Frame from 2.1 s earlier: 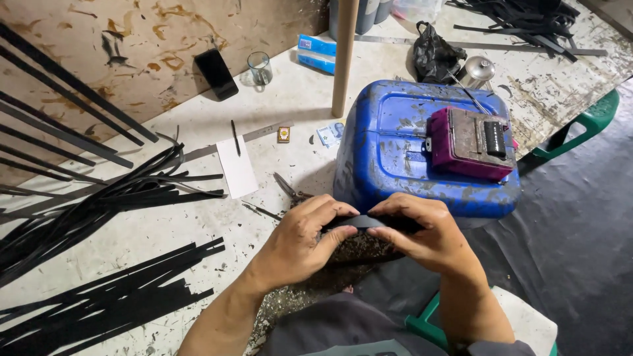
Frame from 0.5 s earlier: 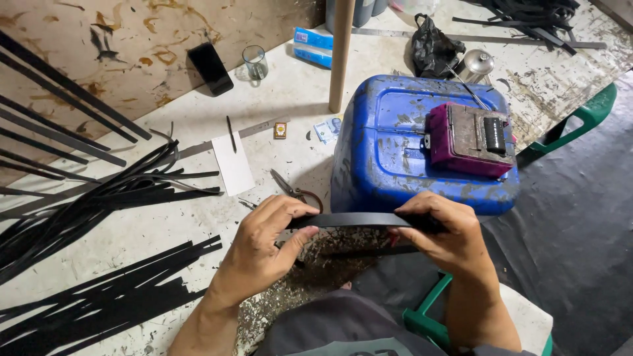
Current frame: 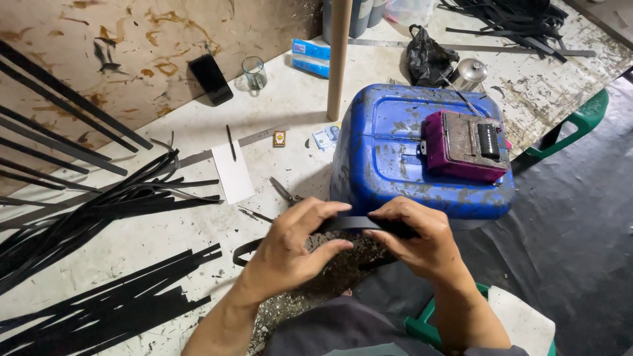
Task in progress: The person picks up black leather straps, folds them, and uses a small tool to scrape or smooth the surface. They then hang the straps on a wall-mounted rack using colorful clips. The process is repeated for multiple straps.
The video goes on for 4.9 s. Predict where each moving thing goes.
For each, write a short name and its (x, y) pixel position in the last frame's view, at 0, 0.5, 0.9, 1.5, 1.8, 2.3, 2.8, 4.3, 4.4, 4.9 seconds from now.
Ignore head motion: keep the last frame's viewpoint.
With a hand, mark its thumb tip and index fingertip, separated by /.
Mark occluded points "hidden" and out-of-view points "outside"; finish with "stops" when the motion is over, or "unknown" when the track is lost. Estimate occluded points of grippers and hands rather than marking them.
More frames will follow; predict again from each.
black leather strap: (356, 222) (370, 220) (373, 221) (403, 210) (448, 184) (490, 137) (472, 127) (470, 128) (471, 128) (491, 133)
left hand: (351, 249)/(347, 206) (361, 227)/(365, 209) (360, 225)/(365, 211) (367, 204)/(372, 196) (413, 184)/(414, 181) (466, 136)/(457, 136) (456, 126)/(460, 119) (456, 125)/(448, 127) (461, 124)/(452, 129) (471, 130)/(464, 140)
right hand: (367, 233)/(377, 217) (375, 231)/(384, 214) (381, 234)/(389, 217) (439, 230)/(440, 220) (489, 193)/(484, 188) (533, 144)/(533, 140) (503, 134)/(493, 125) (498, 131)/(493, 130) (498, 134)/(497, 131) (515, 139)/(515, 138)

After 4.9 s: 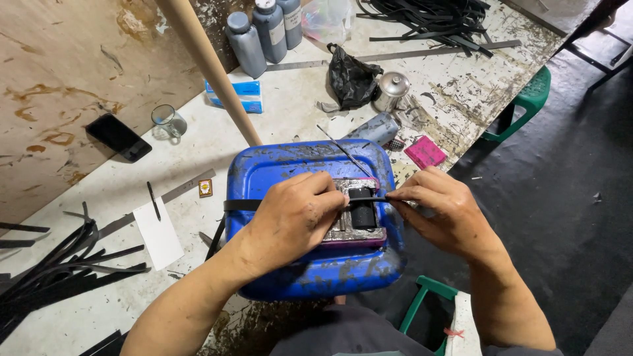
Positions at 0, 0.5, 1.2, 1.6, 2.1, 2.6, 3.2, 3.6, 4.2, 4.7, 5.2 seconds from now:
black leather strap: (362, 200) (369, 199) (369, 201) (371, 202) (366, 204) (363, 204) (365, 203) (368, 204) (367, 205) (373, 202) (376, 202)
left hand: (339, 201)/(332, 213) (351, 202)/(349, 211) (345, 202)/(343, 216) (341, 204)/(342, 214) (343, 206)/(342, 218) (343, 205)/(340, 218) (343, 206)/(344, 215) (343, 205)/(343, 216) stops
right hand: (392, 200)/(389, 200) (387, 199)/(387, 197) (391, 194)/(393, 197) (403, 197)/(407, 200) (383, 201)/(387, 203) (378, 201)/(378, 204) (381, 203)/(379, 202) (387, 202)/(386, 200) (385, 202)/(384, 203) (403, 202)/(401, 199) (412, 202)/(413, 202)

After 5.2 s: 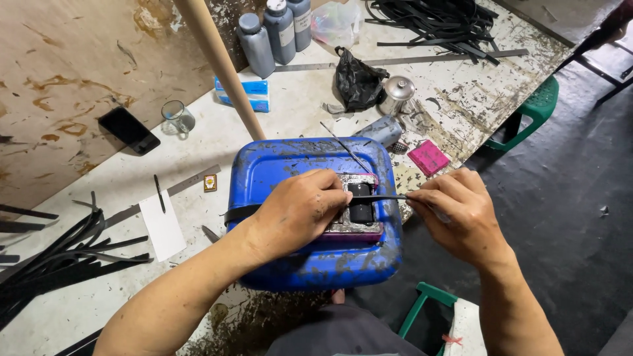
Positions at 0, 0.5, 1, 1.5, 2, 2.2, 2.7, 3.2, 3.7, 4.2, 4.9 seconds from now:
black leather strap: (376, 197) (377, 201) (373, 202) (367, 203) (365, 202) (375, 204) (369, 203) (366, 202) stops
right hand: (412, 199)/(412, 199) (413, 201)/(417, 202) (402, 202)/(404, 204) (384, 200)/(389, 205) (379, 199)/(382, 203) (411, 204)/(414, 207) (392, 202)/(397, 206) (379, 200)/(382, 203) (371, 200)/(372, 201) (380, 203)/(384, 199) (370, 200)/(374, 203)

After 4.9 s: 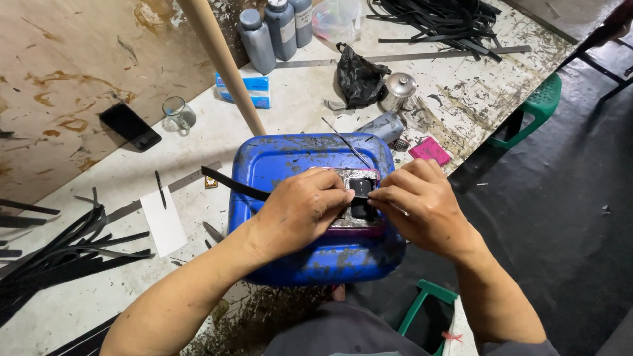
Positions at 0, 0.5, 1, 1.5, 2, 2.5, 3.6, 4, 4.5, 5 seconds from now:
black leather strap: (361, 197) (360, 198) (364, 197) (369, 197) (373, 197) (378, 197) (375, 200) (385, 200) (401, 202) (410, 204)
left hand: (344, 200)/(346, 207) (347, 199)/(346, 207) (346, 198)/(344, 206) (342, 199)/(341, 207) (341, 198)/(340, 205) (340, 199)/(345, 203) (342, 201)/(349, 204) (344, 208)/(366, 197) (348, 202)/(380, 198) (356, 211)/(395, 194)
right hand: (371, 195)/(375, 198) (369, 197)/(374, 198) (378, 201)/(382, 198) (386, 199)/(388, 195) (398, 196)/(400, 198) (399, 199)/(404, 200) (384, 200)/(387, 198) (396, 200)/(398, 200) (414, 203)/(415, 202) (423, 205)/(422, 204)

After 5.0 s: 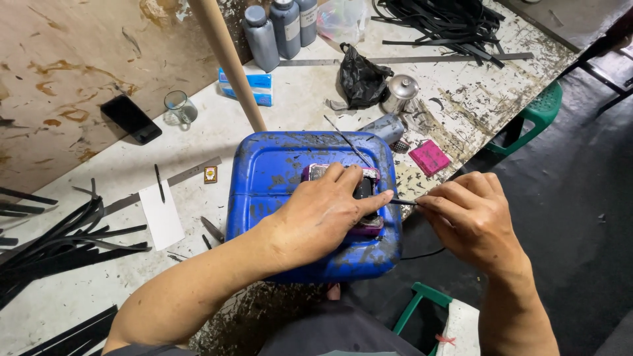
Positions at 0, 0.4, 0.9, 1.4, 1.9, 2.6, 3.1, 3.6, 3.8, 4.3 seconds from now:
black leather strap: (407, 203) (418, 203) (408, 215) (400, 230) (395, 260) (411, 305) (408, 328) outside outside outside
left hand: (352, 208)/(392, 193) (338, 209)/(398, 173) (342, 194)/(347, 179) (369, 228)/(366, 227) (379, 255)/(377, 265) (394, 305)/(392, 310) (391, 335)/(390, 341) outside outside outside
right hand: (420, 204)/(419, 203) (434, 208)/(437, 206) (428, 222)/(429, 222) (416, 244)/(416, 244) (407, 278)/(414, 276) (427, 319)/(436, 317) (421, 339)/(435, 337) outside outside outside

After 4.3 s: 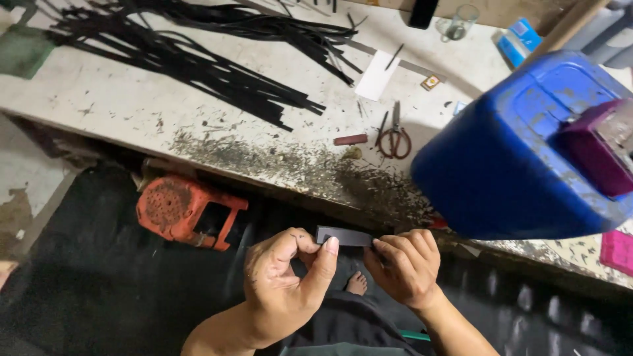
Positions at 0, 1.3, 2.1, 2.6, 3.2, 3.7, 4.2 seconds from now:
black leather strap: (351, 238) (161, 214) (6, 164) outside outside outside outside
left hand: (331, 242)/(313, 265) (72, 326)/outside outside outside outside outside outside
right hand: (366, 244)/(376, 244) (194, 206)/(207, 207) (52, 140)/(50, 149) outside outside outside outside

